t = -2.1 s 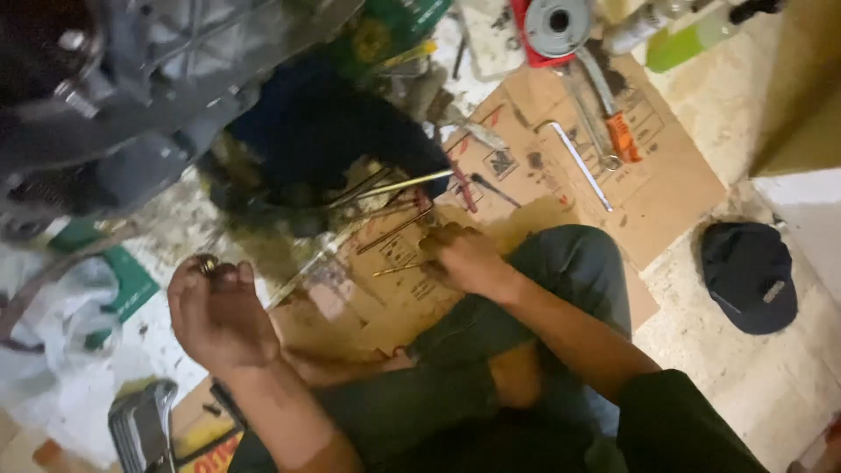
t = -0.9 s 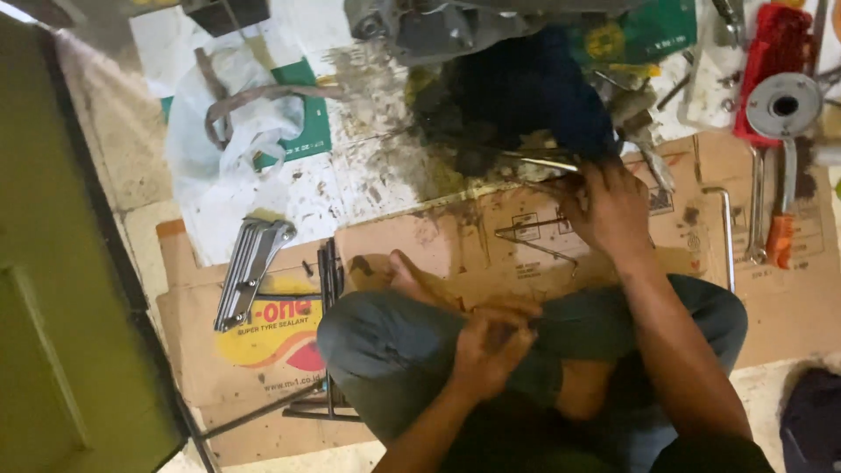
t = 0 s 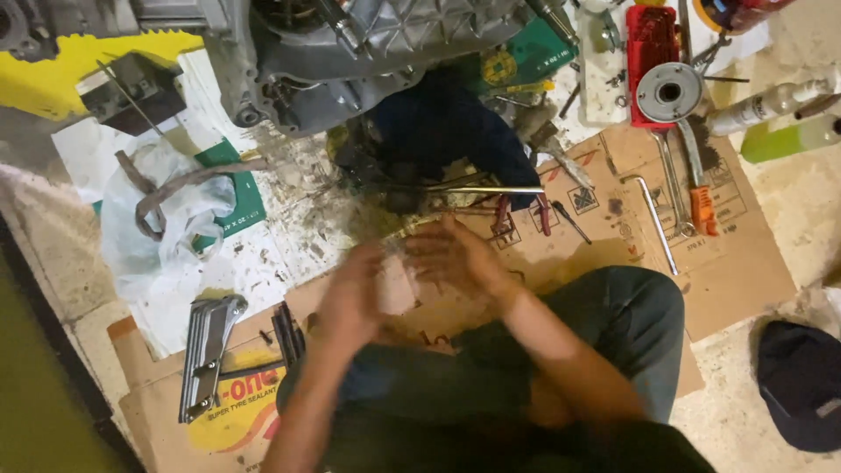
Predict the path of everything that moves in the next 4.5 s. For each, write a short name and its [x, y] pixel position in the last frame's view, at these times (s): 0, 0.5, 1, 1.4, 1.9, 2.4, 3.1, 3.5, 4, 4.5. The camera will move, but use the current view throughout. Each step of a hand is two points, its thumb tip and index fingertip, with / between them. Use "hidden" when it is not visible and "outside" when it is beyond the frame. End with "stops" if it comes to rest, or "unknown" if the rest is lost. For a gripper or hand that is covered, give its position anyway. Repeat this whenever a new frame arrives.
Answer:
black T-handle socket wrench: [282, 336] [282, 336] [247, 397] outside [249, 432] [459, 284] [465, 284] [458, 286] [409, 276] [429, 282]
small brass-colored bolt: hidden hidden [546, 189] [544, 189] hidden hidden [489, 193] [473, 183] [409, 228] [430, 275]
left hand: [377, 278]/[381, 250] [269, 382]/[265, 377] unknown
right hand: [439, 215]/[417, 226] [557, 148]/[542, 156] [561, 159]/[545, 169] [551, 165]/[538, 169] [574, 192]/[569, 167] [599, 233]/[641, 168] [509, 223]/[508, 186] [475, 228]/[481, 197] [404, 242]/[420, 234] [422, 292]/[440, 288]

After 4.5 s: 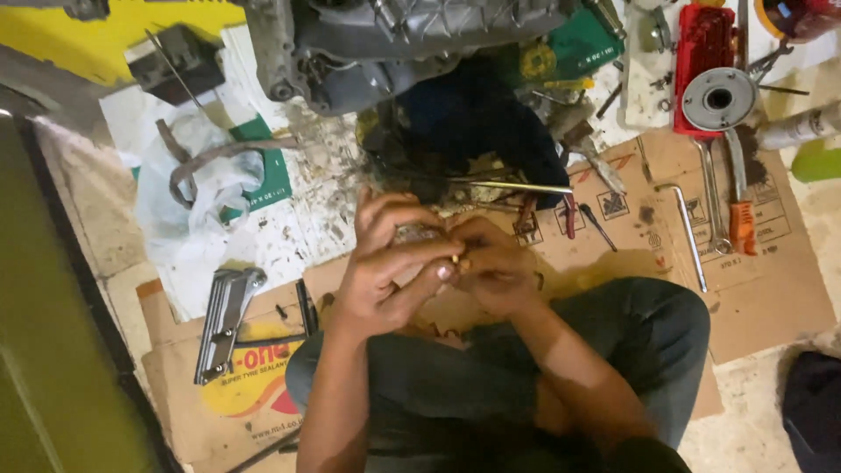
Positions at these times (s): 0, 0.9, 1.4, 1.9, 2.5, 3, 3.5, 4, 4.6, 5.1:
black T-handle socket wrench: [451, 268] [480, 279] [485, 263] [467, 218] [455, 208] [455, 207] [451, 191] [460, 198] [471, 183] [470, 202]
small brass-colored bolt: [456, 260] [472, 232] hidden hidden hidden hidden hidden hidden hidden hidden
left hand: [449, 265]/[461, 252] [467, 244]/[473, 232] [407, 132]/[423, 134] [384, 85]/[390, 75] [389, 84]/[384, 67] [405, 102]/[406, 88] [455, 197]/[482, 197] [462, 193]/[486, 193] [483, 198]/[505, 198] [469, 186]/[490, 193]
right hand: [444, 275]/[463, 273] [478, 289]/[478, 278] [544, 454]/[515, 339] [494, 281]/[486, 252] [477, 259]/[467, 234] [479, 253]/[458, 239] [528, 243]/[488, 226] [506, 277]/[530, 255] [518, 298]/[523, 240] [472, 334]/[480, 282]

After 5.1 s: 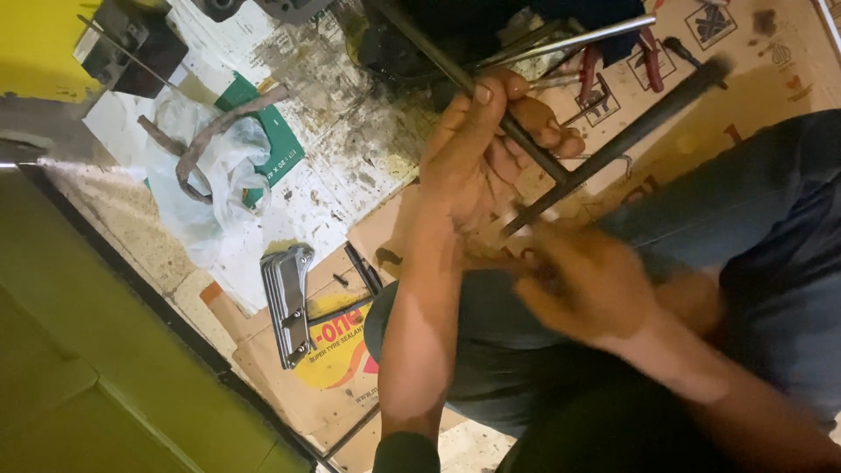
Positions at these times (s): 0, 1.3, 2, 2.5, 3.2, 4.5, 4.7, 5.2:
black T-handle socket wrench: [493, 110] [484, 109] [495, 103] [499, 112] [493, 104] [485, 103] [477, 101] [464, 95]
left hand: [482, 91]/[515, 91] [464, 77]/[505, 65] [460, 64]/[498, 58] [449, 60]/[495, 46] [443, 50]/[487, 39] [426, 40]/[473, 25] [414, 38]/[462, 21] [411, 30]/[453, 19]
right hand: [528, 278]/[527, 214] [550, 277]/[537, 218] [531, 293]/[514, 237] [581, 240]/[593, 161] [523, 295]/[515, 250] [503, 312]/[481, 228] [602, 233]/[659, 99] [534, 284]/[526, 169]

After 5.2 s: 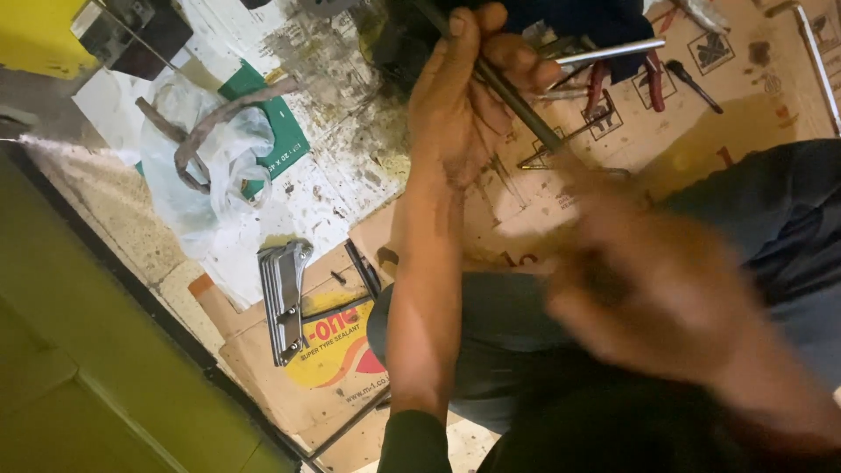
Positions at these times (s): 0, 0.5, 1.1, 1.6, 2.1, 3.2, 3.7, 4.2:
black T-handle socket wrench: [503, 89] [515, 103] [508, 97] [498, 84] [497, 82] [499, 85] [523, 95] [549, 115]
right hand: [559, 274]/[561, 162] [538, 288]/[530, 223] [566, 209]/[598, 170] [573, 205]/[589, 166] [549, 160]/[542, 95] [527, 238]/[530, 103] [558, 139]/[546, 82] [564, 136]/[557, 79]

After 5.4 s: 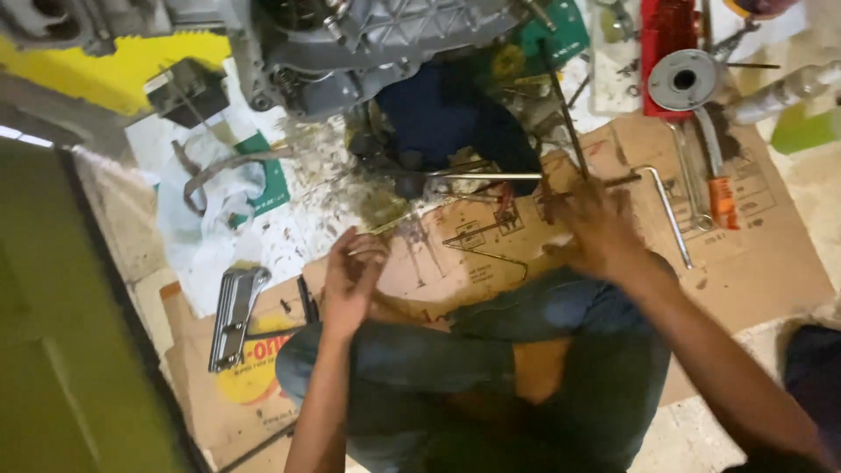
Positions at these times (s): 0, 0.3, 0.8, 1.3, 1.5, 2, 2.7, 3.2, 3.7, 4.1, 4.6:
small silver metal cover plate: [611, 24] [611, 24] [611, 24] [611, 24] [644, 15] [618, 59] [417, 231] [431, 194] [450, 179] [460, 190] [462, 179]
dark navy rag: [453, 118] [453, 118] [453, 118] [453, 118] [453, 118] [453, 118] [453, 118] [469, 132] [438, 121] [435, 132] [436, 124]
left hand: [383, 261]/[354, 232] [418, 273]/[409, 249] [464, 256]/[460, 234] [452, 254]/[456, 234] [437, 256]/[443, 255] [447, 243]/[450, 225] [392, 243]/[392, 243] [417, 209]/[415, 217] [451, 186]/[450, 198] [452, 190]/[451, 203] [444, 184]/[449, 191]
right hand: [551, 251]/[551, 202] [481, 321]/[476, 303] [496, 322]/[477, 299] [666, 36]/[667, 42] [648, 29]/[663, 29] [612, 93]/[608, 101] [422, 247]/[415, 239] [543, 163]/[555, 166] [476, 165]/[467, 161] [463, 165]/[469, 154] [496, 159]/[487, 146]

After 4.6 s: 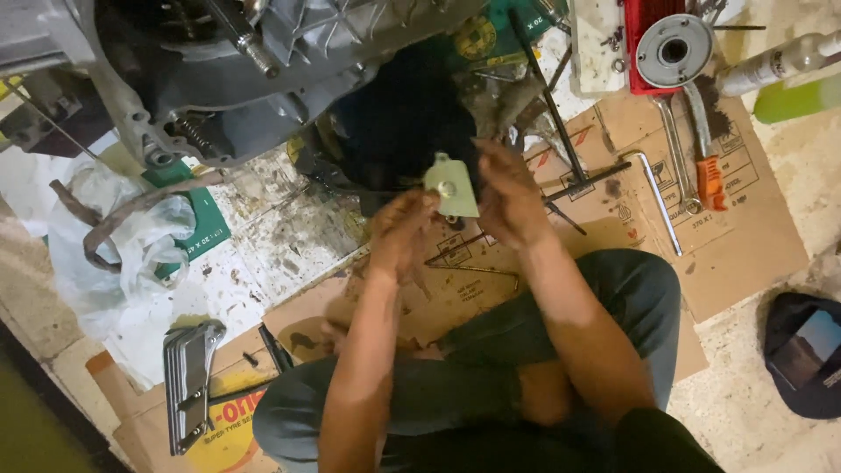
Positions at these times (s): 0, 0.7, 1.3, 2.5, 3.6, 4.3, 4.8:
small silver metal cover plate: [449, 188] [431, 174] [437, 175] [409, 166] [292, 223] hidden hidden
dark navy rag: [407, 118] [412, 123] [425, 119] [403, 118] [417, 183] stops
left hand: [428, 194]/[434, 201] [436, 205]/[441, 202] [424, 197]/[428, 197] [426, 196]/[426, 199] [296, 244]/[287, 239] [274, 248]/[253, 234] [293, 247]/[275, 227]
right hand: [488, 162]/[473, 144] [447, 173]/[457, 151] [500, 138]/[478, 138] [445, 182]/[465, 152] [330, 220]/[336, 222] [309, 128]/[316, 148] [273, 148]/[278, 147]

